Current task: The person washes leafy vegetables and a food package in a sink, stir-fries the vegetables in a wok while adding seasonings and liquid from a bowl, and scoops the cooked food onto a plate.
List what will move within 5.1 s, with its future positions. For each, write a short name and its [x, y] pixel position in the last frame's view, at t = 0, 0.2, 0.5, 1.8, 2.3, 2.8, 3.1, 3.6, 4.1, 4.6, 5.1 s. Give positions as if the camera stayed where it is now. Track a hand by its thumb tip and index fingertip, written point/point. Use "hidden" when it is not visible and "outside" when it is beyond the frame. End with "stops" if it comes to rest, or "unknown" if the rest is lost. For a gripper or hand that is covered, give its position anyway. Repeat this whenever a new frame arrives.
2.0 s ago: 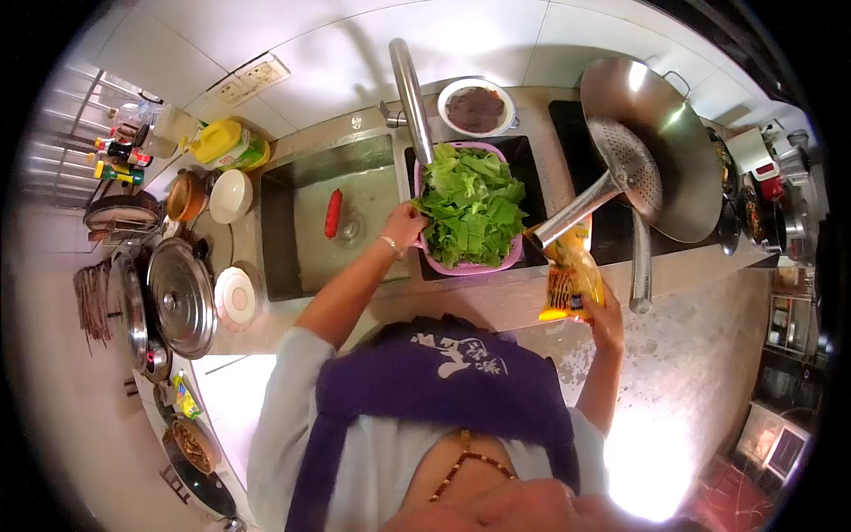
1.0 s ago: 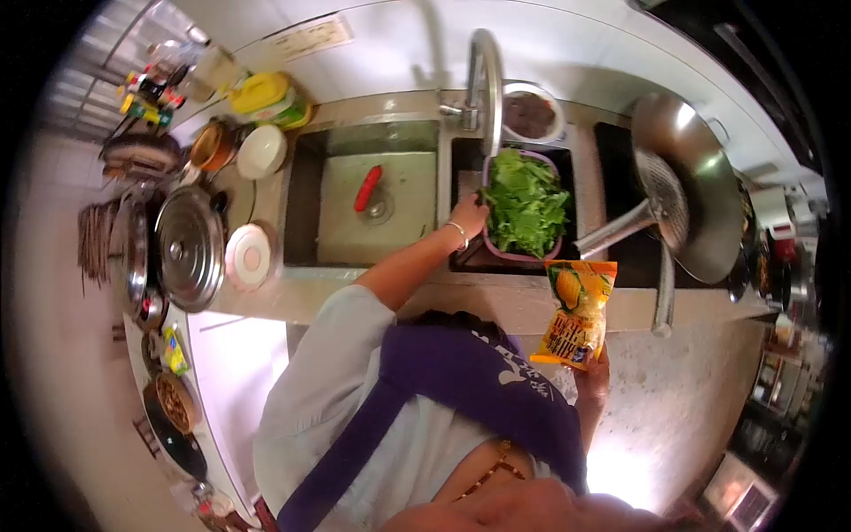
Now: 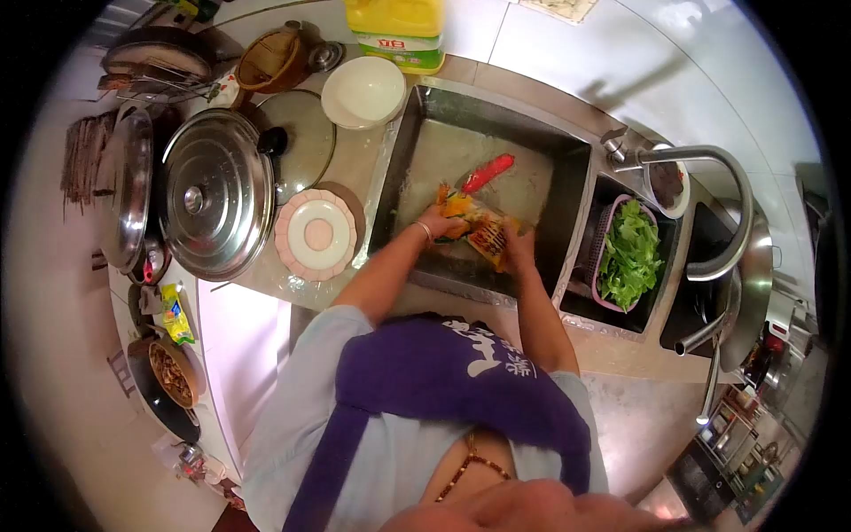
yellow food package: [476, 226] [476, 225] [478, 228] [468, 221] [470, 227] [469, 221] [468, 222] [470, 226] [478, 201] [477, 206] [484, 204]
left hand: [464, 221]/[457, 214] [465, 215]/[454, 212] [459, 215]/[453, 218] [472, 199]/[459, 203] [459, 197]/[446, 198] [471, 199]/[459, 205] [468, 191]/[450, 202] [481, 210]/[467, 209] [477, 192]/[467, 197] [468, 191]/[463, 195] [466, 204]/[466, 214]
right hand: [505, 220]/[515, 218] [500, 228]/[504, 229] [505, 226]/[506, 227] [481, 206]/[484, 209] [486, 213]/[487, 216] [484, 206]/[488, 210] [489, 203]/[483, 210] [500, 191]/[487, 202] [494, 194]/[494, 201] [492, 209]/[488, 211] [514, 195]/[505, 194]

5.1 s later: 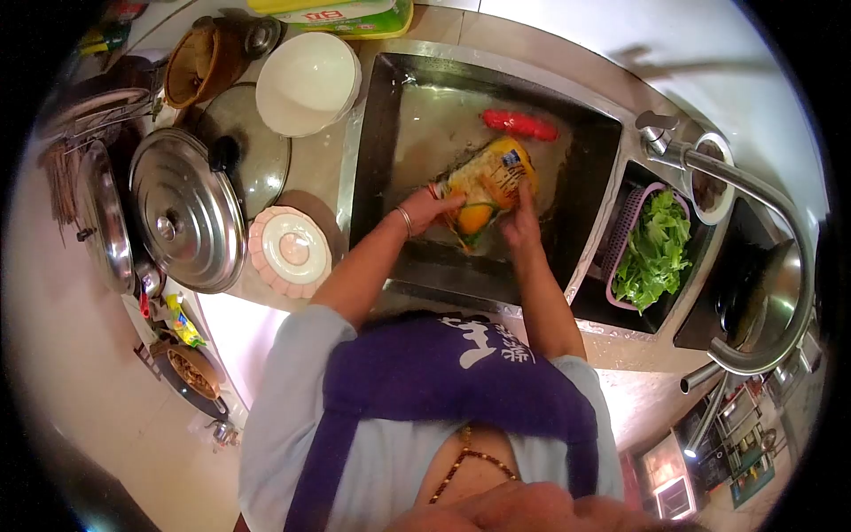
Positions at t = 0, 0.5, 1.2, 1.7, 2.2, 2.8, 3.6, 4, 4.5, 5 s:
yellow food package: [484, 189] [476, 199] [474, 208] [478, 210] [474, 215] [467, 208] [465, 231] [474, 219] [484, 227] [456, 239]
left hand: [461, 193]/[464, 198] [468, 164]/[467, 160] [474, 192]/[473, 183] [482, 203]/[480, 188] [492, 194]/[479, 190] [471, 169]/[463, 165] [470, 179]/[459, 168] [477, 148]/[483, 161] [487, 182]/[478, 186] [479, 178]/[475, 170]
right hand: [521, 180]/[511, 173] [482, 189]/[487, 183] [484, 195]/[481, 192] [489, 187]/[491, 186] [495, 178]/[492, 186] [478, 172]/[482, 170] [480, 176]/[483, 171] [493, 172]/[486, 173] [486, 186]/[476, 174] [456, 188]/[463, 172]

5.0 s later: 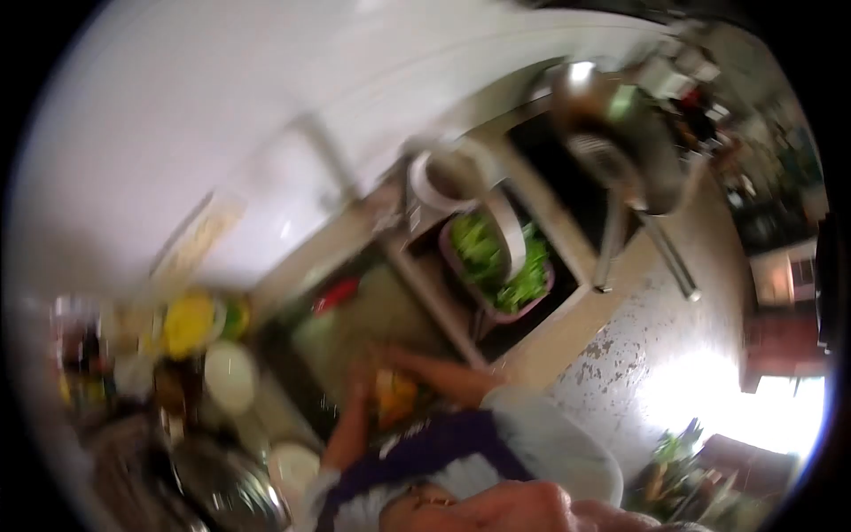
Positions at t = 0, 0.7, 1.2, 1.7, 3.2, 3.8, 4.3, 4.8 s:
yellow food package: [392, 391] [377, 365] [359, 360] [361, 347] [375, 343] stops
perforated steel skimmer: [614, 184] [614, 184] [614, 184] [614, 184] [614, 184] [603, 183] [578, 184] [473, 300]
left hand: [362, 347]/[363, 343] [383, 364]/[377, 363] [376, 372]/[375, 363] [377, 361]/[379, 362] [418, 422]/[401, 419] [640, 253]/[623, 249] [634, 307]/[629, 307] [543, 370]/[537, 376]
right hand: [368, 361]/[367, 348] [382, 358]/[392, 355] [380, 366]/[387, 366] [378, 356]/[387, 355] [640, 339]/[640, 334] [655, 184]/[653, 180] [640, 182]/[632, 172] [653, 182]/[645, 171]

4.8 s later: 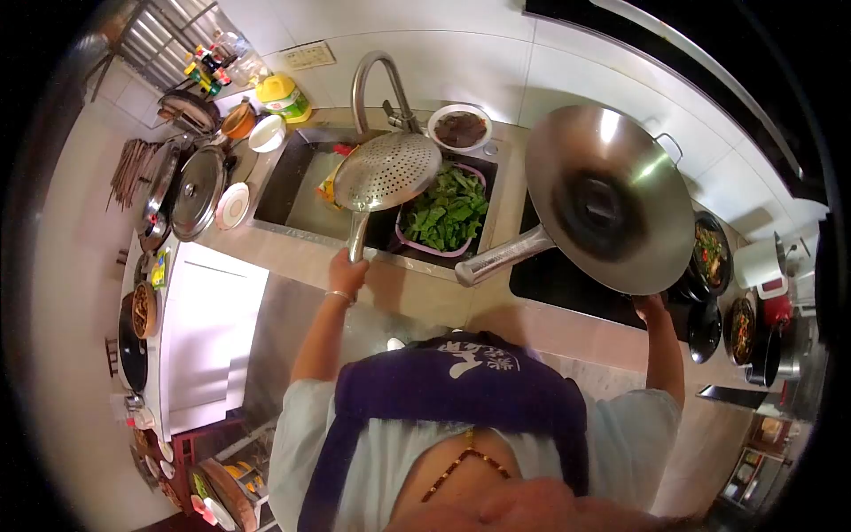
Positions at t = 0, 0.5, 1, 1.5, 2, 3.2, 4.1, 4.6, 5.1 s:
perforated steel skimmer: [379, 184] [336, 195] [347, 176] [402, 200] [358, 235] [329, 375] [590, 431] hidden hidden
left hand: [364, 261]/[358, 262] [356, 245]/[348, 252] [365, 239]/[356, 244] [389, 287]/[378, 287] [367, 319]/[359, 323] [351, 424]/[347, 424] [541, 416]/[537, 413] [396, 250]/[396, 259] [285, 329]/[289, 335]
right hand: [635, 286]/[638, 274] [635, 285]/[634, 272] [634, 288]/[635, 277] [635, 287]/[637, 275] [642, 297]/[644, 292] [650, 392]/[665, 380] [590, 442]/[597, 439] [559, 377]/[567, 372] [526, 330]/[533, 322]

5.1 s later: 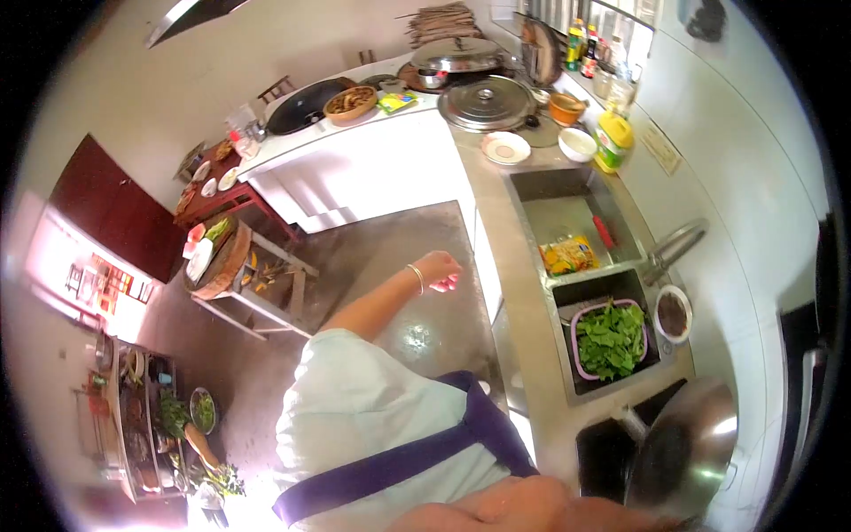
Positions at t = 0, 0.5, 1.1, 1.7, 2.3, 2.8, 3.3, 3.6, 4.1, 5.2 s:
gray dishcloth: [394, 86] [394, 86] [394, 86] [389, 82] [389, 68] [487, 98] [703, 362] [716, 435] [660, 455] hidden
left hand: [461, 270]/[457, 275] [411, 188]/[408, 196] [409, 105]/[408, 109] [398, 82]/[394, 84] [390, 62]/[388, 65] [481, 72]/[494, 72] [731, 357]/[733, 360] [731, 434]/[732, 428] [660, 459]/[663, 457] unknown
right hand: [549, 464]/[556, 465] [515, 348]/[524, 348] [484, 225]/[492, 225] [474, 170]/[482, 171] [459, 174]/[466, 176] [384, 311]/[387, 320] [357, 420]/[354, 428] [380, 495]/[376, 500] outside outside

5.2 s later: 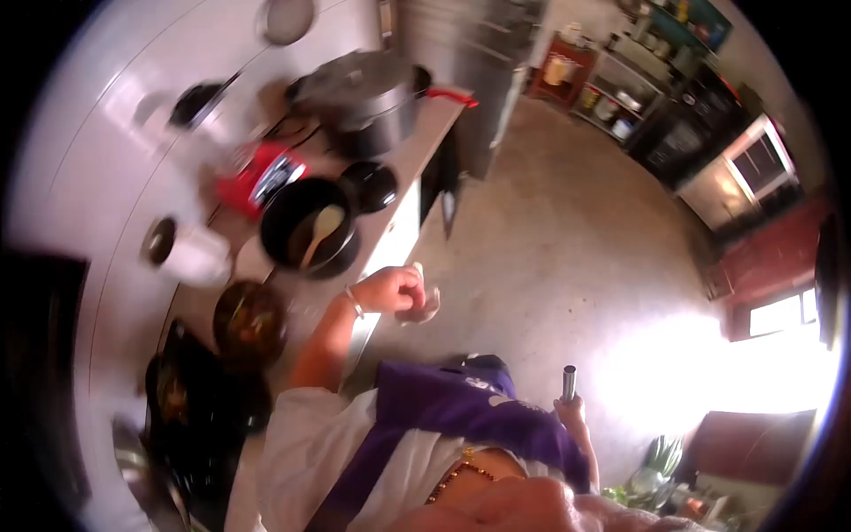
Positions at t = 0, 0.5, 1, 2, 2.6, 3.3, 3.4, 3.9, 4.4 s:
perforated steel skimmer: [569, 386] [656, 252] [656, 109] [620, 16] outside outside stops
gray dishcloth: [420, 301] [555, 121] [599, 59] outside outside outside stops
left hand: [408, 308]/[415, 310] [547, 119]/[554, 112] [593, 56]/[593, 52] outside outside outside stops
right hand: [560, 405]/[567, 403] [648, 248]/[656, 247] [655, 103]/[662, 109] [616, 8]/[621, 12] outside outside outside outside outside

